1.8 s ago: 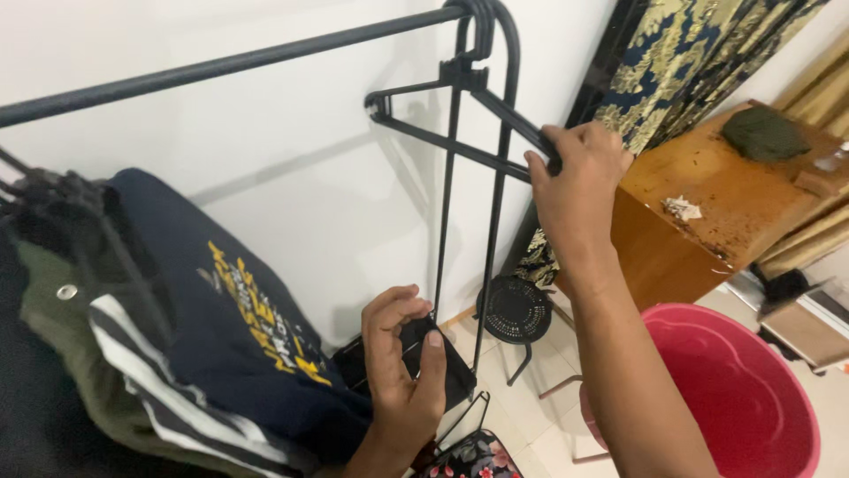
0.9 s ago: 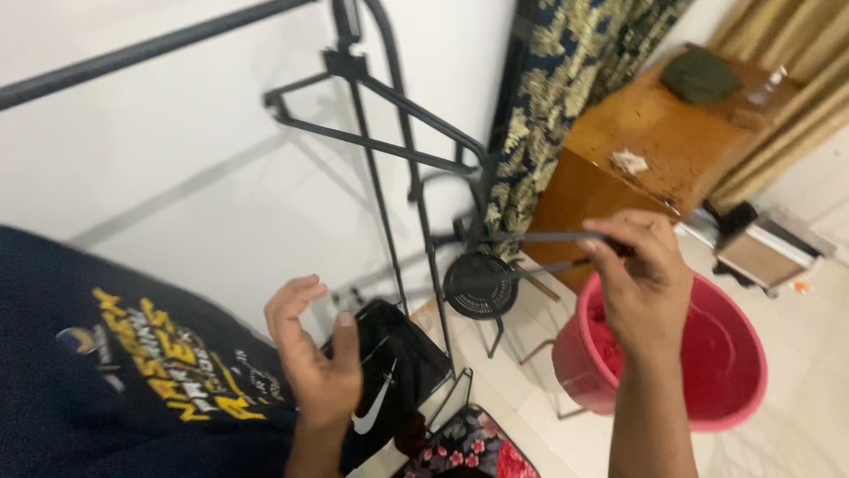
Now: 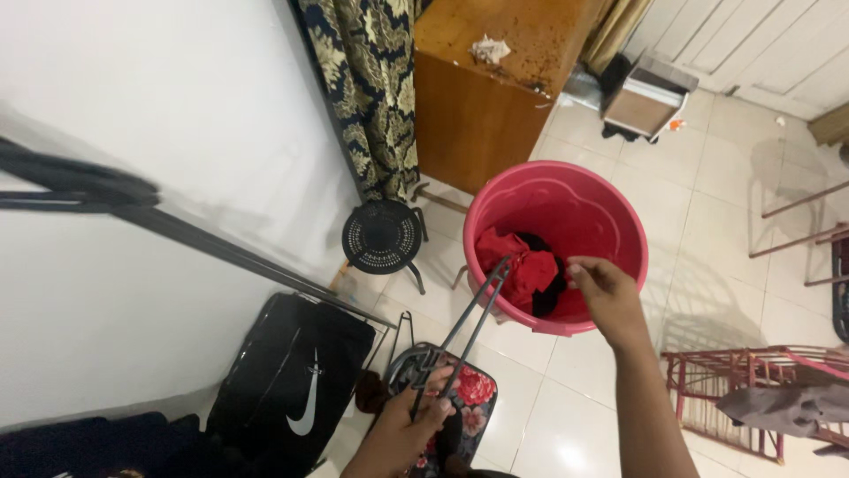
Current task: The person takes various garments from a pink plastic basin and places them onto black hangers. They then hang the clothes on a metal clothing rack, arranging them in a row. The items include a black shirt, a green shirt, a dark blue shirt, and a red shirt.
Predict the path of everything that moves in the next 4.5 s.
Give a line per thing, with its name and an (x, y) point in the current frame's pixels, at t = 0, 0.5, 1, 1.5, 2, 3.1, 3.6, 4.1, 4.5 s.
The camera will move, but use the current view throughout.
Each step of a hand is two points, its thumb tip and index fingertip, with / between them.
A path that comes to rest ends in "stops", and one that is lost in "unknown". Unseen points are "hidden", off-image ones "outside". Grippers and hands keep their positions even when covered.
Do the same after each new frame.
black plastic hanger: (454, 348) (448, 310) (431, 313) (426, 327) (441, 451) outside outside outside outside
red shirt: (517, 266) (508, 259) (506, 253) (560, 245) outside outside outside outside outside
left hand: (447, 400)/(449, 377) (450, 358)/(449, 342) (432, 363)/(431, 351) (430, 379)/(425, 353) (360, 476)/(385, 456) outside outside/(290, 476) outside outside
right hand: (572, 269)/(568, 260) (517, 287)/(507, 285) (520, 260)/(515, 257) (649, 247)/(649, 244) outside outside outside outside outside

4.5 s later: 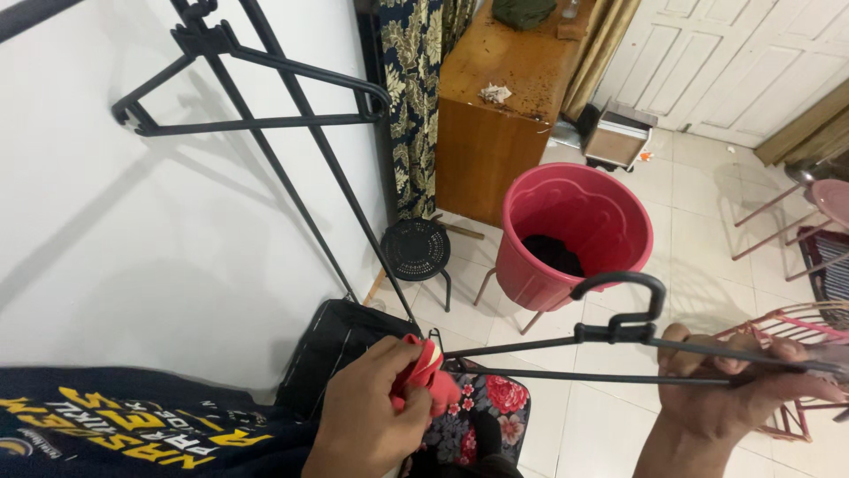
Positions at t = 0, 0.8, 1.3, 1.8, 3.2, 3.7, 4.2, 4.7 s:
black plastic hanger: (624, 353) (510, 390) (468, 390) (448, 387) (520, 280) (573, 236) (573, 245) (583, 239)
red shirt: (424, 378) (444, 410) (440, 443) (461, 401) (497, 308) (545, 267) (550, 267) (590, 275)
left hand: (418, 385)/(425, 351) (476, 420)/(456, 388) (424, 409)/(424, 394) (414, 405)/(401, 391) (426, 265)/(417, 261) (470, 262)/(442, 248) (456, 218)/(452, 225) (527, 260)/(511, 256)
right hand: (821, 401)/(768, 365) (642, 374)/(599, 352) (440, 421)/(431, 393) (536, 414)/(529, 398) (596, 297)/(587, 296) (640, 260)/(630, 258) (650, 259)/(641, 256) (654, 251)/(646, 240)

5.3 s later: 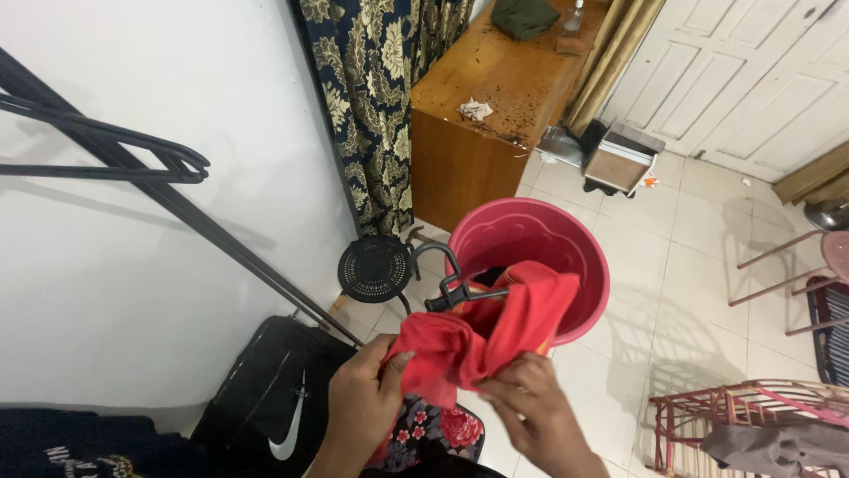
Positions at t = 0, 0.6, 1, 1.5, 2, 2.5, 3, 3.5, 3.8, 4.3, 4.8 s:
black plastic hanger: (454, 300) (464, 348) (470, 346) (384, 351) (198, 349) outside outside outside outside outside outside
red shirt: (478, 339) (465, 371) (447, 386) (389, 398) (207, 437) outside outside outside outside outside outside
left hand: (410, 352)/(398, 345) (387, 378)/(389, 355) (337, 387)/(341, 362) (309, 386)/(311, 372) (111, 432)/(65, 415) outside outside outside outside outside outside/(66, 475)
right hand: (488, 398)/(483, 385) (548, 337)/(546, 318) (566, 339)/(558, 334) (488, 359)/(482, 351) (354, 377)/(344, 376) (116, 451)/(100, 423) outside outside outside outside (117, 154)/(102, 105)

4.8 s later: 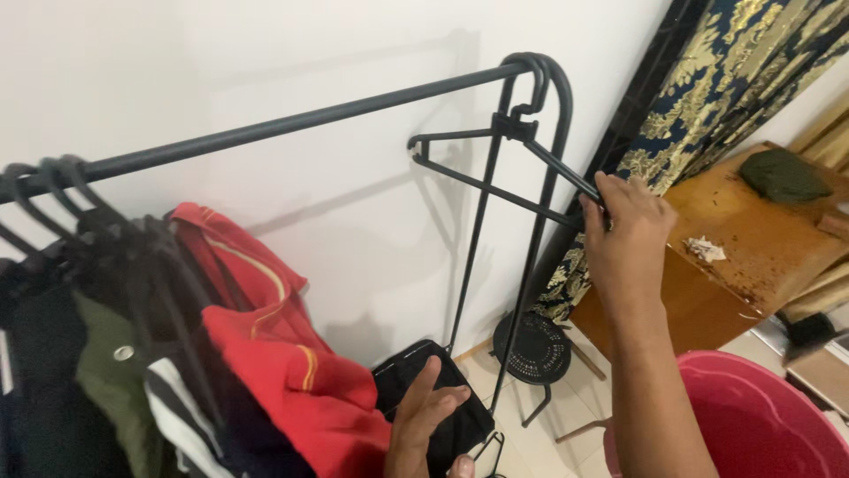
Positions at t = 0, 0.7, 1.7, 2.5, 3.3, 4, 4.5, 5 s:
black plastic hanger: (520, 166) (534, 139) outside (628, 477) (586, 477) (570, 460) outside outside
black garment: (693, 450) (693, 450) (693, 450) (693, 450) (664, 475) (810, 460) outside outside
left hand: (466, 442)/(445, 397) (469, 404)/(457, 377) outside outside outside outside outside outside
right hand: (582, 200)/(602, 169) (609, 191)/(624, 167) outside/(782, 451) (780, 471)/(778, 459) (626, 436)/(630, 439) outside outside outside

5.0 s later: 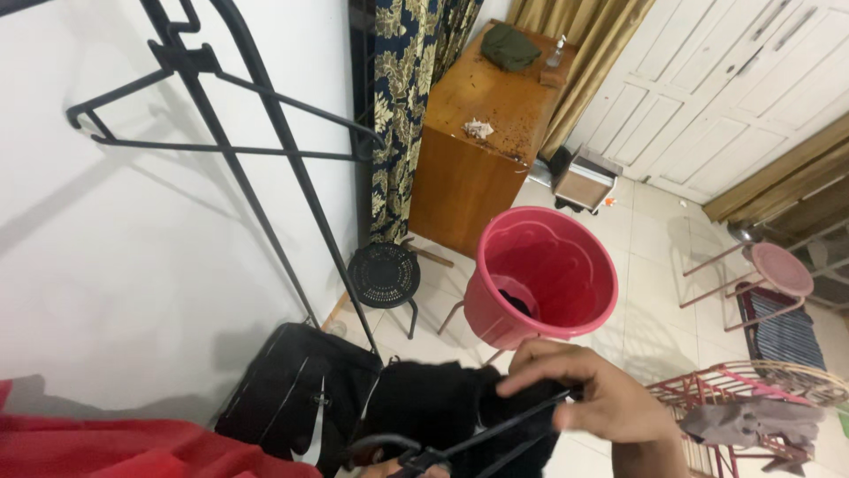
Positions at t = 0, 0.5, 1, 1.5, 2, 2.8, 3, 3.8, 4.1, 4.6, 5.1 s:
black plastic hanger: (478, 445) (447, 443) (426, 429) (556, 338) (595, 367) (504, 337) (503, 341) (545, 320) (562, 332) (594, 316) (533, 331)
black garment: (458, 414) (496, 453) (484, 439) (481, 441) (464, 356) (479, 351) (503, 341) (558, 298) (546, 333) (552, 367) (553, 348)
left hand: (439, 448)/(455, 453) (346, 444)/(415, 474) (496, 459)/(484, 442) (464, 396)/(452, 387) (456, 310)/(439, 295) (453, 303)/(441, 280) (485, 302)/(475, 273) (530, 302)/(525, 297) (554, 322)/(533, 318) (573, 307)/(579, 290) (524, 324)/(529, 311)
right hand: (569, 420)/(509, 391) (532, 427)/(525, 423) (515, 435)/(505, 434) (587, 415)/(574, 408) (674, 412)/(610, 422) (562, 374)/(532, 396) (560, 368)/(533, 394) (577, 355)/(556, 376) (648, 344)/(591, 365) (557, 383)/(550, 376) (578, 357)/(561, 343)

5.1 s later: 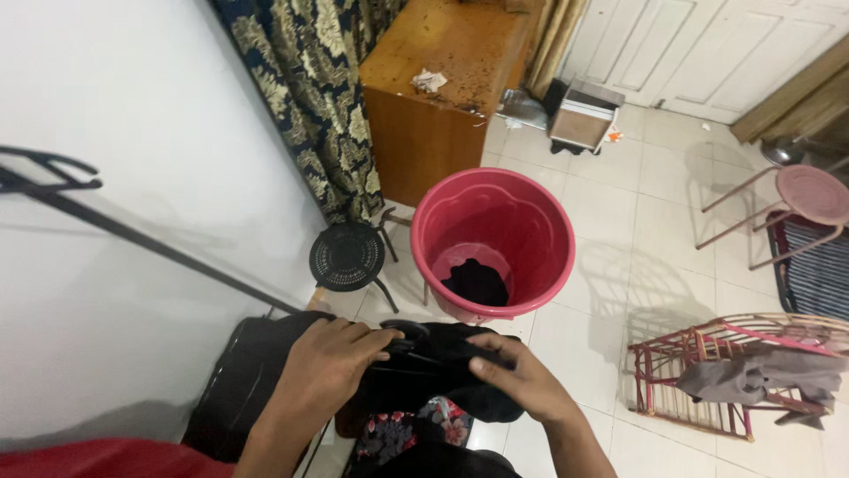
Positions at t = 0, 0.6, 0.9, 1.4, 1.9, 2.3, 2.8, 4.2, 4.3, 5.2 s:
red shirt: (113, 461) (113, 461) (113, 461) (113, 461) (113, 461) (113, 461) (113, 461) outside outside (20, 407)
black plastic hanger: (411, 348) (252, 363) (23, 393) outside outside hidden outside outside stops
black garment: (424, 372) (302, 399) (115, 431) outside outside outside outside outside stops
left hand: (382, 350)/(391, 333) (245, 357)/(218, 319) outside outside outside outside outside outside outside outside
right hand: (471, 369)/(465, 348) (363, 382)/(358, 381) (241, 386)/(233, 364) outside outside outside outside outside outside outside

